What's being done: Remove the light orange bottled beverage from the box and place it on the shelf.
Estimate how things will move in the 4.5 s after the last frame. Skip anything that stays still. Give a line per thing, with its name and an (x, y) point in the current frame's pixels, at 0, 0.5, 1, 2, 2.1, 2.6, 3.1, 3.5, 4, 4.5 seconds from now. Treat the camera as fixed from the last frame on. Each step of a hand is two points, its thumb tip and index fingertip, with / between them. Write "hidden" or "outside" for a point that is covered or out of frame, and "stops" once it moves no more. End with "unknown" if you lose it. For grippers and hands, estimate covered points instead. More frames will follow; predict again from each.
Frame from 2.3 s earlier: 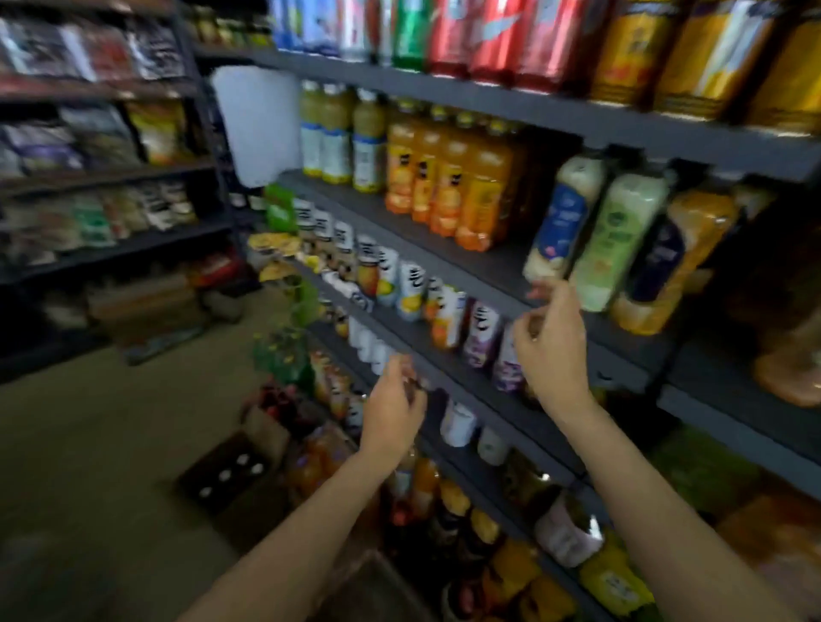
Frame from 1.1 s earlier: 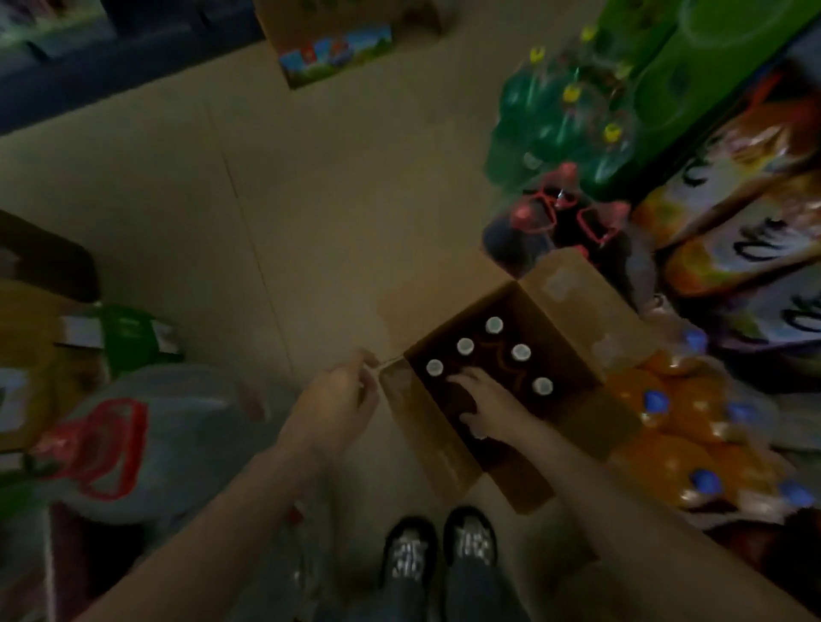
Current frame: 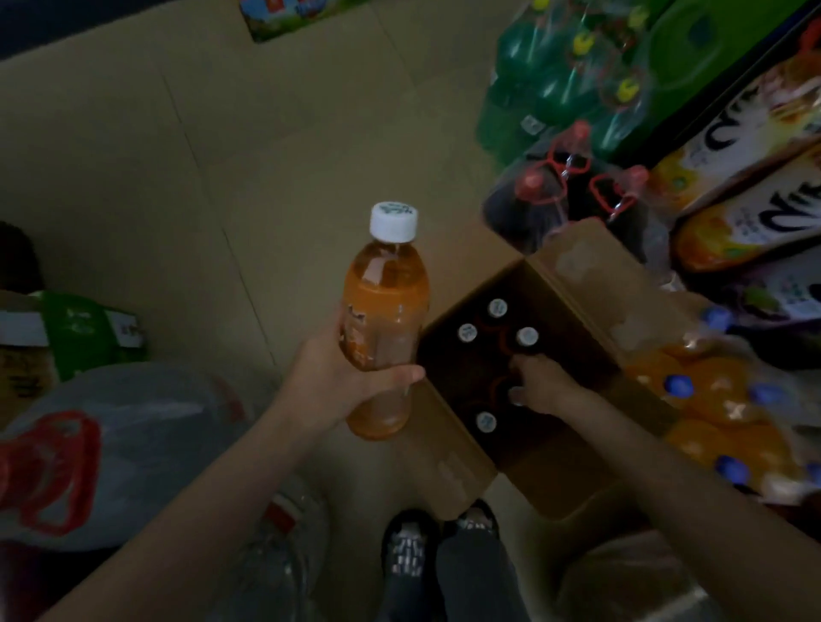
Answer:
light orange bottle with white cap: (384, 323) (446, 321) hidden hidden hidden hidden hidden hidden hidden hidden
light orange bottle with white cap: (508, 395) (547, 377) hidden hidden hidden hidden hidden hidden hidden hidden
left hand: (422, 381)/(389, 308) (505, 376)/(454, 304) unknown
right hand: (513, 380)/(512, 364) (544, 380)/(546, 341) unknown

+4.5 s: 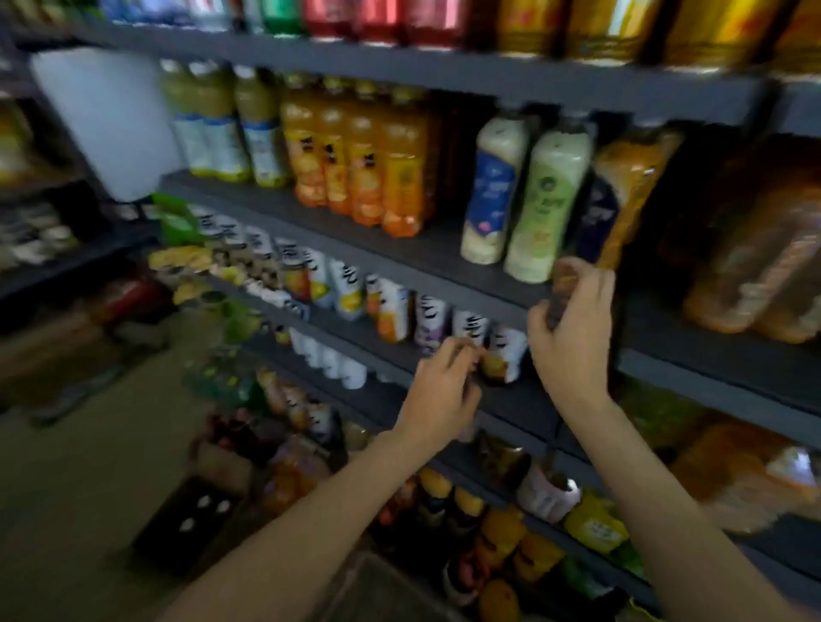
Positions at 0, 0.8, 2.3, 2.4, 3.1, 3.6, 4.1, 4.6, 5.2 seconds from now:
light orange bottle with white cap: (199, 563) (199, 563) (70, 529) (73, 535) (99, 308) (425, 195) (750, 273) (742, 267) (759, 252)
light orange bottle with white cap: (172, 522) (172, 522) (195, 531) (200, 534) (140, 283) (592, 309) outside outside outside
left hand: (474, 376)/(483, 354) (35, 562)/(43, 551) (92, 522)/(83, 524) (92, 531)/(83, 531) (108, 330)/(101, 312) (448, 243)/(435, 195) (777, 328)/(752, 260) (755, 315)/(702, 260) (737, 326)/(672, 274)
right hand: (545, 300)/(558, 268) (177, 520)/(181, 519) (189, 531)/(185, 519) (194, 530)/(184, 524) (143, 271)/(157, 261) (580, 159)/(649, 161) outside (794, 318)/outside (770, 303)/outside

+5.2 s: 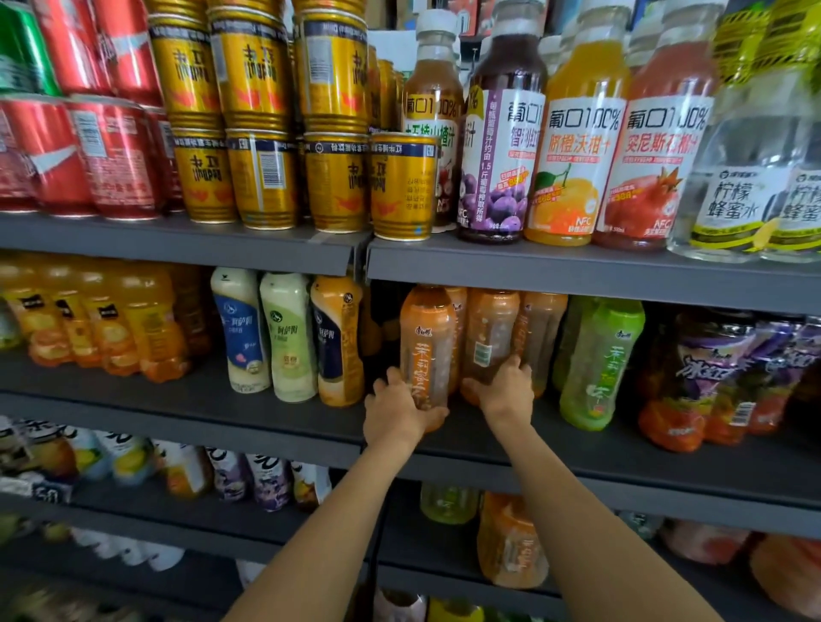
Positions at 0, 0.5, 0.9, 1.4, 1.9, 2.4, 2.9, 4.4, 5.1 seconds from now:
light orange bottle with white cap: (489, 344) (489, 344) (422, 366) hidden hidden hidden hidden hidden hidden
light orange bottle with white cap: outside outside outside outside outside outside outside (142, 425) (404, 385)
light orange bottle with white cap: outside outside outside outside outside outside outside (313, 453) (499, 372)
left hand: (445, 406)/(398, 371) (452, 391)/(404, 362) (199, 498)/(192, 472) outside outside outside outside (143, 475)/(154, 363) (439, 406)/(403, 343)
right hand: (467, 379)/(508, 361) (495, 385)/(509, 366) (263, 405)/(266, 379) outside outside outside outside (288, 322)/(360, 332) (479, 358)/(533, 305)

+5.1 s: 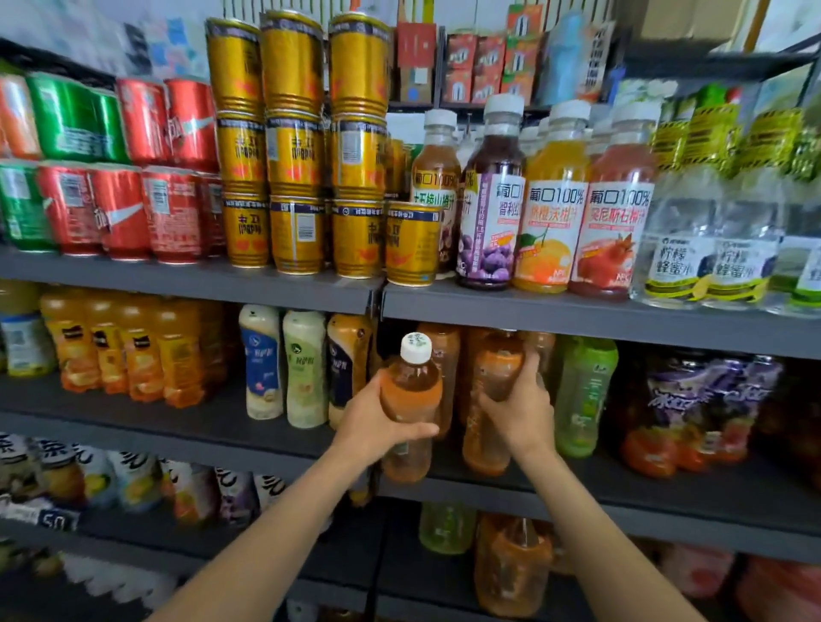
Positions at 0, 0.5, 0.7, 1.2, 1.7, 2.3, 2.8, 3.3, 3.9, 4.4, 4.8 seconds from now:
light orange bottle with white cap: (409, 409) (424, 402) (440, 407) (478, 388) (459, 385) stops
light orange bottle with white cap: (493, 400) (497, 380) (497, 378) (506, 369) (506, 369) hidden hidden hidden hidden hidden hidden
light orange bottle with white cap: outside outside outside outside outside outside outside outside outside outside (71, 463)
left hand: (440, 427)/(409, 372) (438, 441)/(417, 387) (453, 447)/(432, 407) (486, 409)/(459, 401) (400, 433)/(404, 403) outside outside outside outside outside (58, 512)/(103, 447)
right hand: (474, 387)/(520, 341) (476, 397)/(511, 386) (486, 401)/(506, 396) (479, 440)/(490, 400) (467, 404)/(478, 391) outside outside outside outside outside (33, 463)/(151, 413)

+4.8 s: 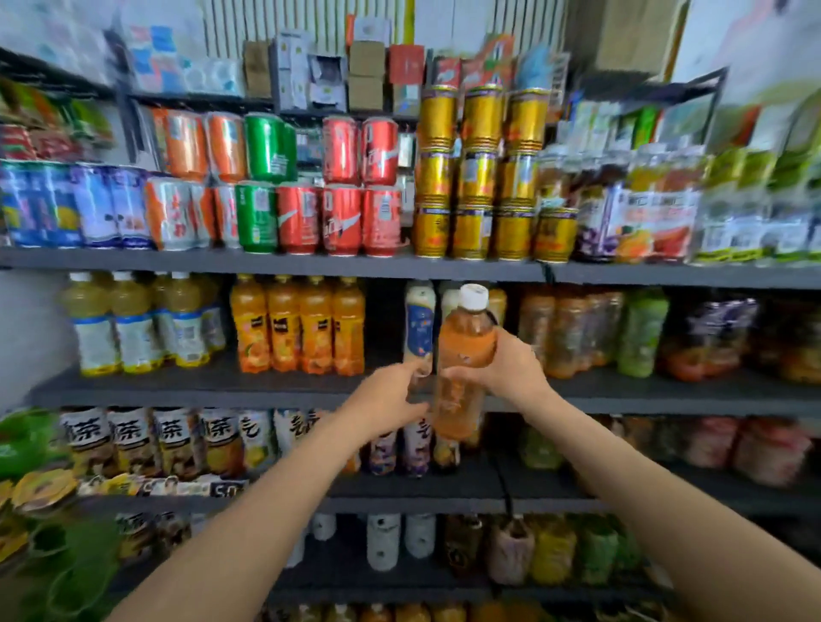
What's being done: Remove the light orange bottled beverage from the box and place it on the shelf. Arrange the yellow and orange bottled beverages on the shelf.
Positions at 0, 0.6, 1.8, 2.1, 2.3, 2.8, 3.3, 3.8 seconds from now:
light orange bottle with white cap: (463, 365) (613, 341) (613, 325) hidden hidden hidden hidden hidden
left hand: (435, 404)/(430, 370) (560, 361)/(551, 338) (486, 379)/(487, 360) (291, 442)/(284, 424) (136, 496)/(115, 481) (53, 433)/(35, 416) (75, 370)/(64, 353) (107, 343)/(75, 342)
right hand: (439, 369)/(471, 342) (599, 335)/(618, 329) (528, 340)/(531, 317) (372, 382)/(371, 356) (249, 431)/(249, 401) (187, 405)/(201, 381) (168, 340)/(199, 327) (166, 336)/(198, 315)

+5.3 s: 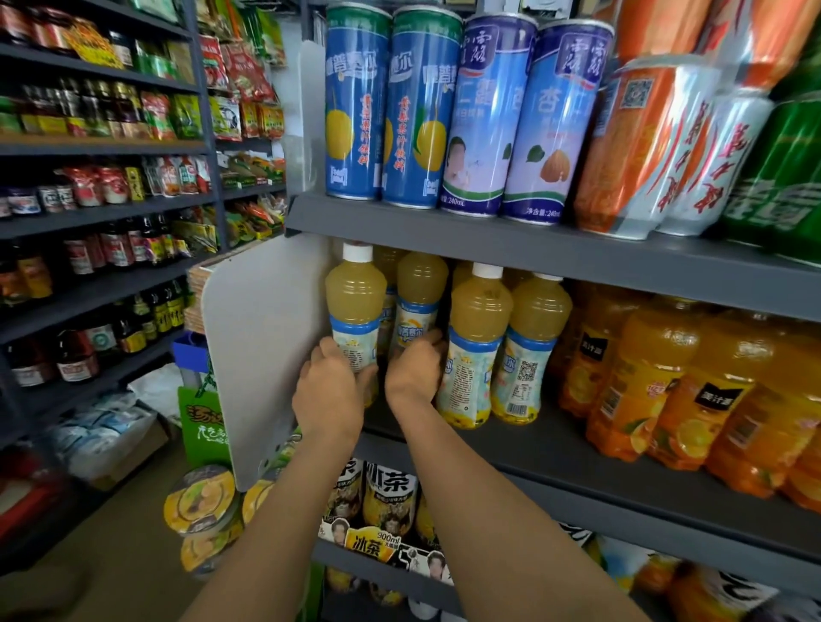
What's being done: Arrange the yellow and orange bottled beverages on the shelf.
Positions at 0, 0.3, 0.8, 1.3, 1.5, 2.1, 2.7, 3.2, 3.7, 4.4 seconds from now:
yellow bottle with blue label: (355, 323) (356, 318) (361, 314) (369, 307) (367, 308) (367, 308) (363, 315) (358, 319) (364, 313) (372, 321)
yellow bottle with blue label: (473, 346) (473, 346) (473, 346) (477, 335) (474, 342) (473, 341) (473, 341) (427, 332) (417, 325) (472, 339)
left hand: (373, 361)/(332, 350) (371, 356)/(334, 344) (362, 374)/(332, 335) (363, 359)/(339, 323) (403, 375)/(406, 339) (401, 361)/(409, 322) (377, 356)/(340, 332) (373, 362)/(339, 335) (377, 362)/(339, 347) (386, 379)/(343, 357)
right hand: (407, 348)/(436, 333) (403, 352)/(436, 336) (381, 368)/(409, 329) (428, 360)/(445, 327) (445, 375)/(491, 339) (439, 382)/(497, 345) (437, 389)/(494, 355) (404, 372)/(443, 344) (391, 367)/(432, 345) (444, 373)/(504, 346)

